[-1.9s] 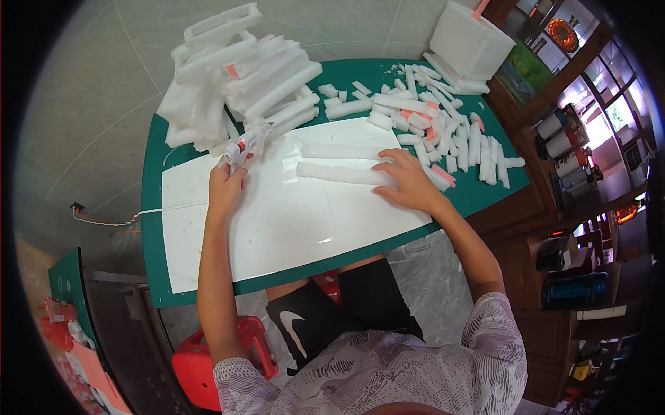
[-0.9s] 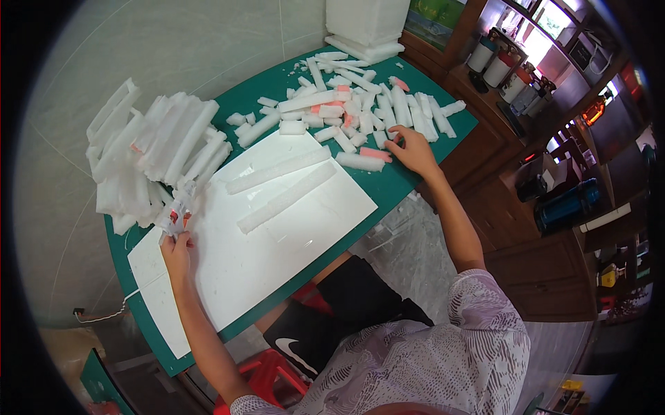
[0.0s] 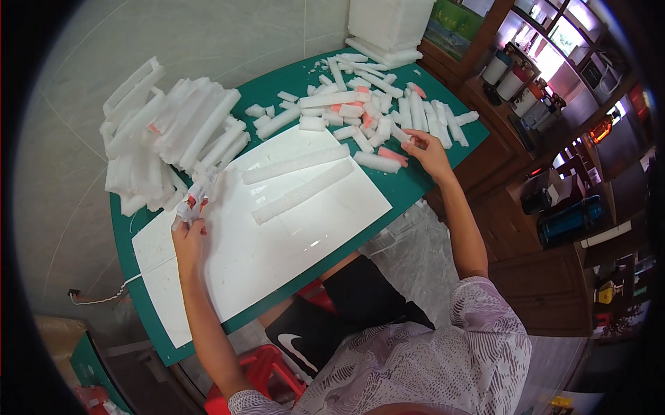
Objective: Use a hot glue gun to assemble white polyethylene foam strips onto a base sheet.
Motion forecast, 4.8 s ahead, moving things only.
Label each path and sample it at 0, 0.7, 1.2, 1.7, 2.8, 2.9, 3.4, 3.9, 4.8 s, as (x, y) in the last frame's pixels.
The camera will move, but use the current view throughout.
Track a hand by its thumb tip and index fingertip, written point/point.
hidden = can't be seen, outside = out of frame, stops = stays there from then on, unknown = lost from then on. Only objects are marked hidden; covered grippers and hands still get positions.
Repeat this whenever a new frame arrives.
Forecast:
white hot glue gun: (196, 197) (207, 194) (215, 198) (219, 200) stops
short white foam piece: (400, 135) (275, 141) (251, 167) stops
left hand: (198, 218)/(196, 205) (207, 219)/(206, 203) (217, 225)/(213, 206) (219, 226)/(217, 208) (220, 224)/(217, 203) (220, 225)/(217, 203) (222, 226)/(219, 203) (223, 226)/(219, 202) (223, 228)/(222, 207)
right hand: (402, 146)/(401, 132) (281, 138)/(272, 122) (260, 166)/(257, 153) (258, 169)/(259, 158) stops

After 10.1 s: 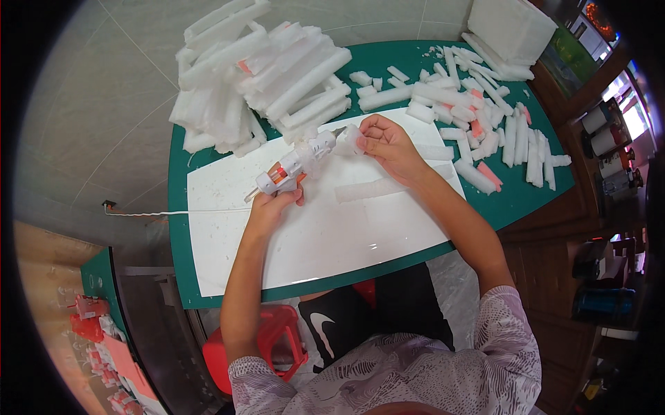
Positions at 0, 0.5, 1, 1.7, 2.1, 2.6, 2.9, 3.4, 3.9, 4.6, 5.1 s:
white hot glue gun: (297, 162) (297, 162) (298, 163) (299, 164) (300, 164) (300, 165) (301, 164) (292, 161) (300, 164) (306, 167) (311, 168)

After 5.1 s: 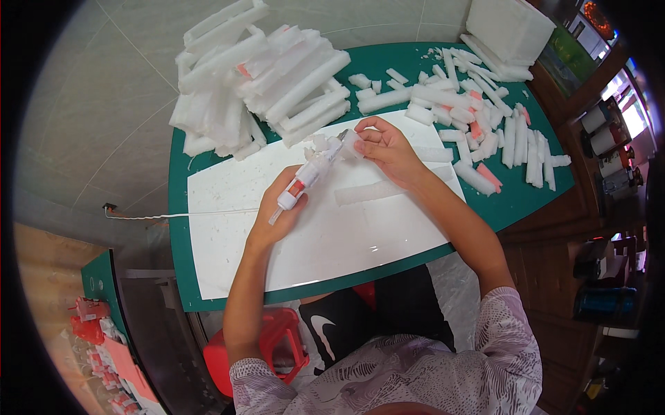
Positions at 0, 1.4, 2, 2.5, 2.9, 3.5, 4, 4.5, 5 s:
left hand: (305, 198)/(306, 170) (303, 204)/(303, 186) (304, 204)/(303, 189) (299, 204)/(298, 188) (298, 203)/(297, 185) (304, 201)/(305, 179) stops

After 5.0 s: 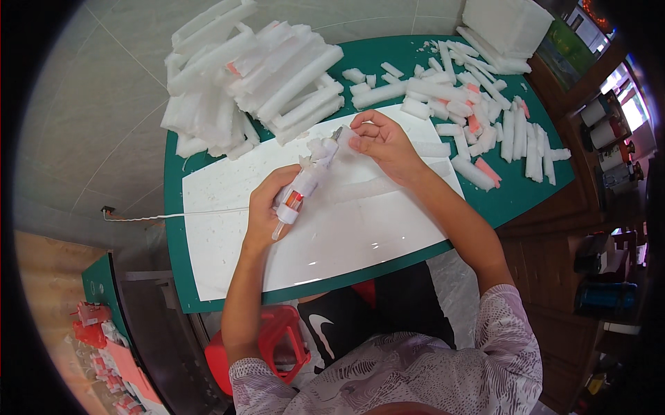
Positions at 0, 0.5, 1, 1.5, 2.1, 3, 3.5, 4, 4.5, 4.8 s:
white hot glue gun: (309, 177) (295, 169) (287, 157) (291, 150) (291, 144) (290, 141) stops
short white foam piece: (346, 140) (359, 129) (352, 124) (355, 139) (338, 138) (334, 137) stops
left hand: (301, 196)/(300, 174) (290, 193)/(290, 167) (283, 180)/(279, 155) (284, 178)/(281, 154) (284, 175)/(282, 151) (287, 171)/(280, 148) stops
right hand: (351, 141)/(351, 124) (364, 127)/(361, 115) (363, 128)/(360, 119) (365, 143)/(359, 128) (351, 139)/(345, 126) (343, 140)/(336, 126) (340, 143)/(329, 118) stops

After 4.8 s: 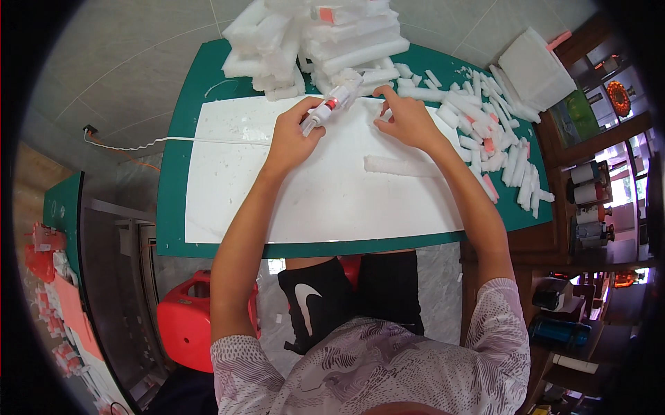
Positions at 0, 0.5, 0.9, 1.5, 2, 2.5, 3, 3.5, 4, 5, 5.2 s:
white hot glue gun: (334, 102) (332, 102) (332, 102) (331, 102) (333, 103) (317, 105) (315, 101) (319, 104) stops
left hand: (320, 128)/(323, 104) (319, 129)/(323, 105) (318, 129)/(323, 105) (317, 129)/(321, 106) (316, 128)/(322, 105) (306, 129)/(313, 108) stops
right hand: (378, 120)/(377, 96) (378, 121)/(378, 105) (378, 122)/(378, 102) (377, 122)/(377, 97) (419, 129)/(421, 91) (504, 158)/(506, 148) (481, 166)/(478, 149) (467, 151)/(466, 134) (482, 160)/(476, 148) (429, 78)/(428, 69) (429, 81)/(426, 69)

